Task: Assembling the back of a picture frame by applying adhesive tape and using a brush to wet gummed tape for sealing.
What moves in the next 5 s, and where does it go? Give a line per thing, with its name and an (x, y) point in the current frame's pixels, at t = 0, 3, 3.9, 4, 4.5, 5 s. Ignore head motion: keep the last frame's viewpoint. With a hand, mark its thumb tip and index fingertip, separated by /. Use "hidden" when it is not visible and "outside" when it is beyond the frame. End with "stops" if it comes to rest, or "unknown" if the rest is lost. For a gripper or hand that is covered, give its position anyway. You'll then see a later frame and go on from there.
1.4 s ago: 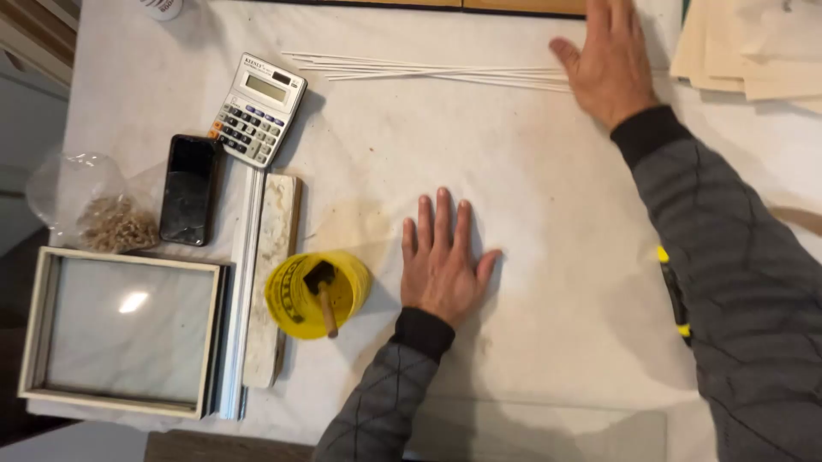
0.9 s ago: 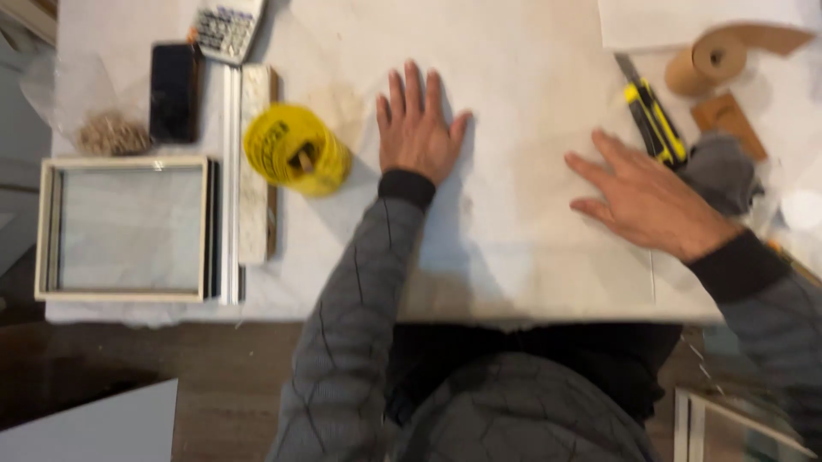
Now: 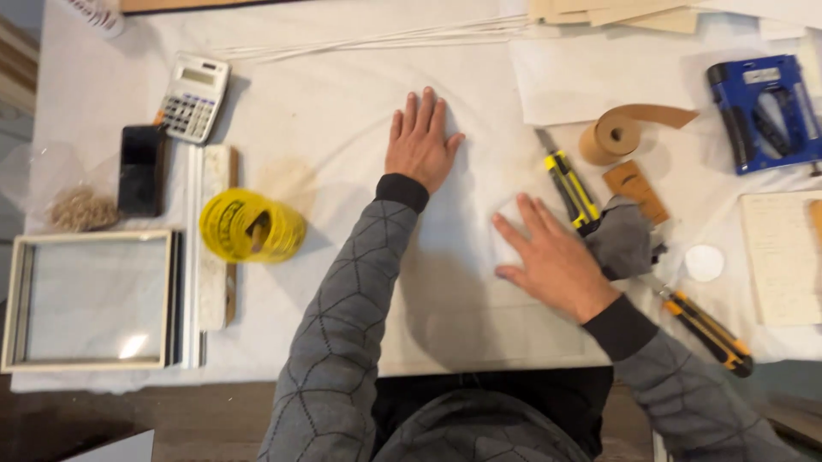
picture frame with brown backing: hidden (632, 44) (435, 162) (435, 159) (429, 156) (433, 162)
left hand: (461, 135)/(438, 98) (406, 33)/(455, 31) (328, 216)/(336, 173) (329, 215)/(336, 174) (329, 217)/(334, 177) (326, 224)/(336, 174)
right hand: (499, 274)/(495, 217) outside (542, 196)/(519, 165) (538, 196)/(521, 165) (535, 193)/(517, 166) (536, 205)/(527, 166)

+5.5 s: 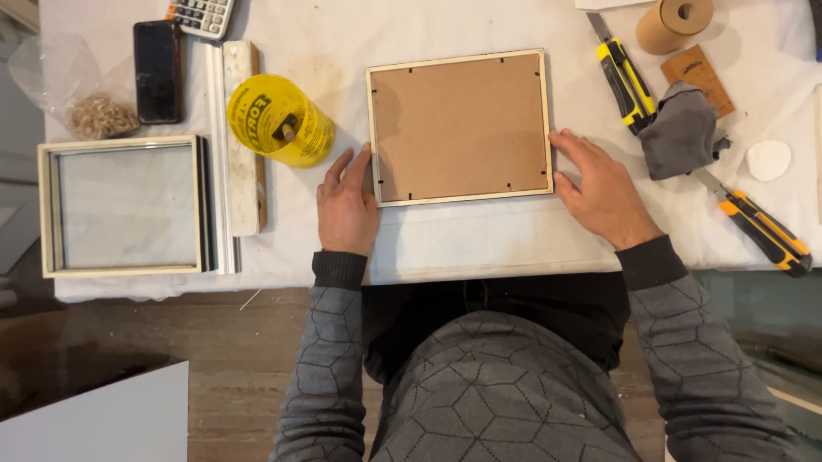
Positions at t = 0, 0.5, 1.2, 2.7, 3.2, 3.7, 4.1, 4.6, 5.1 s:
roll of brown paper tape: (676, 22) (676, 22) (669, 8) (527, 160) (533, 149) (529, 158) (529, 158) (533, 160) (535, 161)
left hand: (360, 197)/(365, 148) (358, 190)/(367, 139) (361, 193)/(362, 148) (376, 189)/(357, 161) (375, 185)/(362, 161) (377, 190)/(364, 165) (379, 190)/(362, 161) (377, 188)/(376, 177) (378, 186)/(374, 175)
right hand: (559, 178)/(556, 136) (560, 177)/(550, 136) (696, 6)/(712, 0) (531, 171)/(549, 137) (535, 162)/(556, 125) (531, 170)/(554, 132) (530, 171)/(552, 134) (534, 175)/(550, 134) (536, 176)/(555, 138)

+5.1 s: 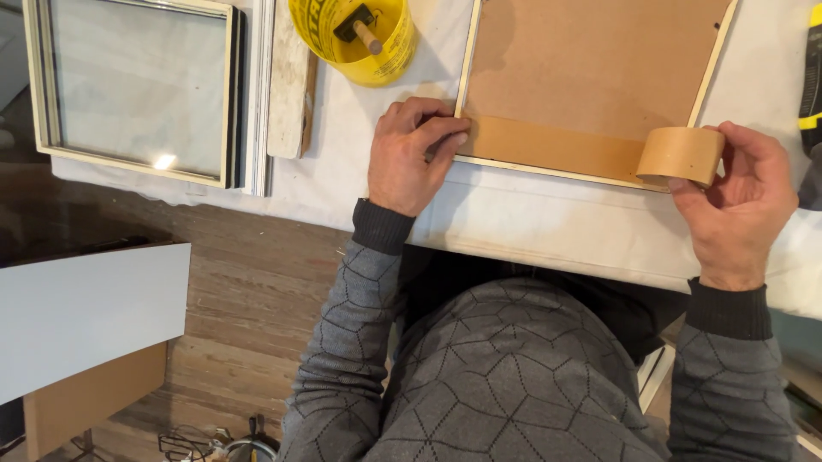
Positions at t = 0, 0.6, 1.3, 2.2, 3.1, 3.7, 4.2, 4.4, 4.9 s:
roll of brown paper tape: (679, 158) (677, 160) (728, 185) (772, 192) stops
left hand: (461, 140)/(461, 126) (472, 150)/(469, 124) (482, 147)/(485, 118) (482, 149)/(485, 121) (592, 205)/(628, 157) (621, 216)/(656, 176) (617, 215)/(651, 172) (613, 215)/(647, 173) (616, 214)/(644, 172)
right hand: (672, 178)/(723, 134) (671, 180)/(722, 130) (728, 200)/(776, 164) (577, 219)/(599, 178) (641, 214)/(655, 183) (688, 170)/(705, 177) (681, 183)/(692, 192) (683, 162)/(695, 172) (682, 168)/(691, 177)

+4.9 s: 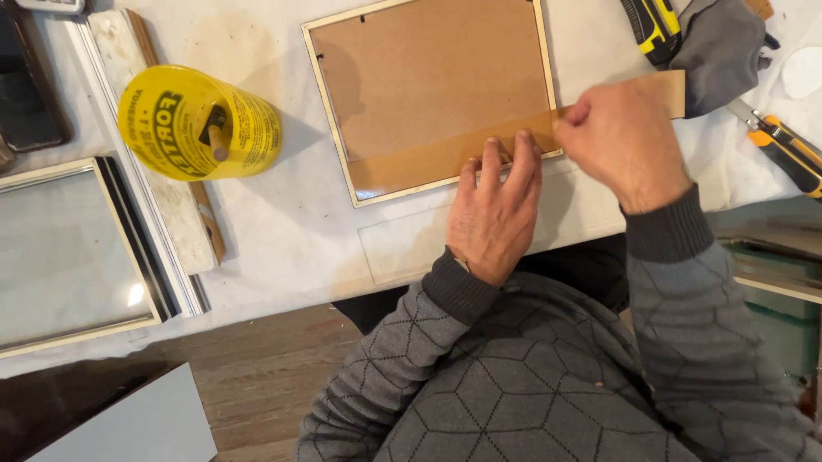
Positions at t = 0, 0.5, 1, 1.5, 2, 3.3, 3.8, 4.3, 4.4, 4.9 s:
orange and black utility knife: (787, 153) (787, 153) (787, 153) (787, 153) (787, 153) (787, 153) (805, 160) (712, 252) (711, 247) (722, 226)
left hand: (526, 193)/(529, 146) (530, 193)/(537, 146) (606, 241)/(632, 188) (671, 215)/(675, 187) (666, 203)/(681, 163) (718, 192)/(714, 178) (664, 161)/(662, 148) (673, 169)/(679, 123) (675, 168)/(680, 124) (688, 195)/(690, 164)
right hand: (563, 123)/(577, 125) (570, 143)/(584, 144) (638, 168)/(634, 149) (702, 196)/(710, 191) (698, 210)/(713, 181) (729, 186)/(741, 182) (817, 179)/outside (723, 259)/(715, 224) (729, 259)/(707, 249) (731, 243)/(729, 235)

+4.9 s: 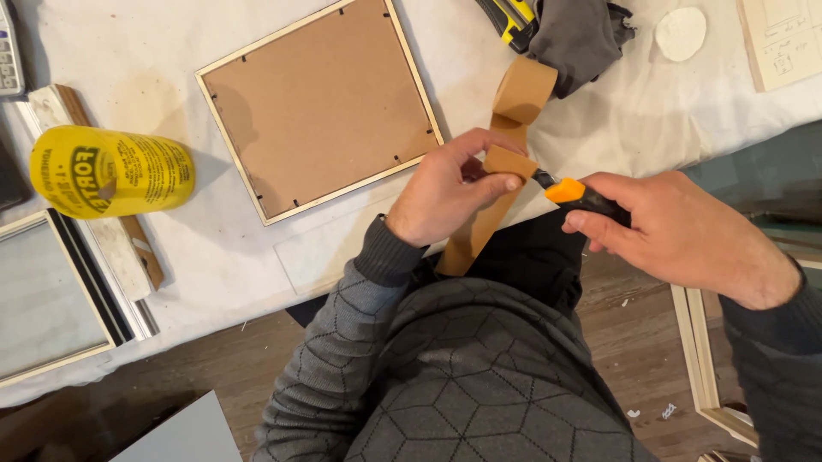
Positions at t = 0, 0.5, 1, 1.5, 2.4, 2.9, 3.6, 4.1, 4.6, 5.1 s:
roll of brown paper tape: (525, 90) (525, 90) (525, 90) (525, 90) (525, 90) (525, 90) (534, 93) (528, 110) (523, 112) (383, 154)
orange and black utility knife: (593, 203) (614, 227) (609, 259) (620, 260) (628, 257) (781, 207) (696, 131) stops
strip of brown paper tape: hidden hidden hidden hidden hidden (515, 202) (347, 135) (270, 78) stops
left hand: (517, 181)/(518, 152) (516, 179)/(525, 170) (519, 192)/(530, 180) (524, 194)/(526, 182) (520, 194)/(527, 181) (507, 202)/(508, 193) (256, 59)/(248, 65) (266, 134)/(210, 115) (403, 178)/(375, 145) (229, 245)/(206, 237)
right hand: (562, 222)/(576, 213) (599, 188)/(572, 222) (585, 210)/(553, 247) (589, 208)/(553, 245) (600, 211)/(564, 249) (810, 193)/(733, 199) (534, 146)/(517, 93) (522, 138)/(506, 88) (511, 134)/(504, 95) (373, 183)/(348, 137)

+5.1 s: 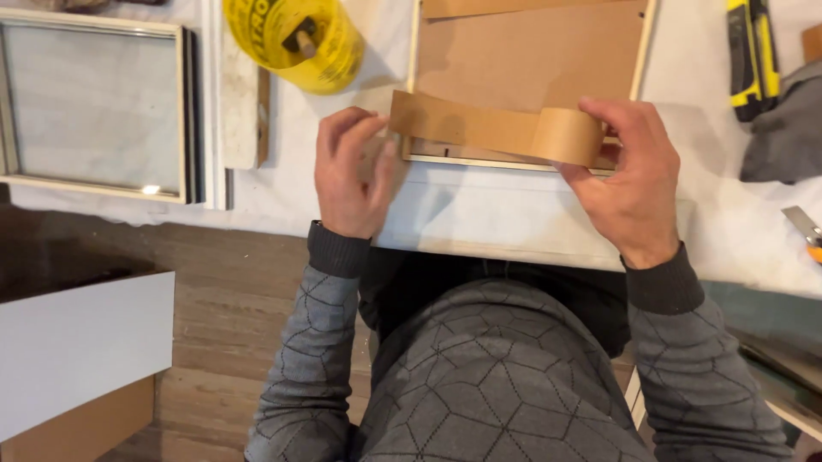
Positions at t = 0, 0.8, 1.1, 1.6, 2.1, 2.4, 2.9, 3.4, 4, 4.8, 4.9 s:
roll of brown paper tape: (568, 136) (570, 141) (568, 141) (566, 134) (685, 150) (704, 146) (704, 147) (761, 127) stops
left hand: (385, 139)/(377, 119) (405, 164)/(410, 137) (407, 164)/(410, 139) (412, 158)/(412, 131) (427, 156)/(429, 131) (426, 154)/(430, 131) (426, 154)/(430, 131) (429, 155)/(433, 130) (415, 129)/(415, 122) (565, 185)/(594, 145) (564, 186)/(595, 145)
right hand: (560, 159)/(586, 102) (578, 164)/(603, 117) (577, 165)/(603, 118) (579, 158)/(604, 111) (670, 175)/(696, 135) (675, 176)/(708, 130) (676, 177)/(708, 131) (523, 225)/(537, 161) (528, 211)/(552, 153) (624, 166)/(643, 158) (622, 161)/(639, 159)

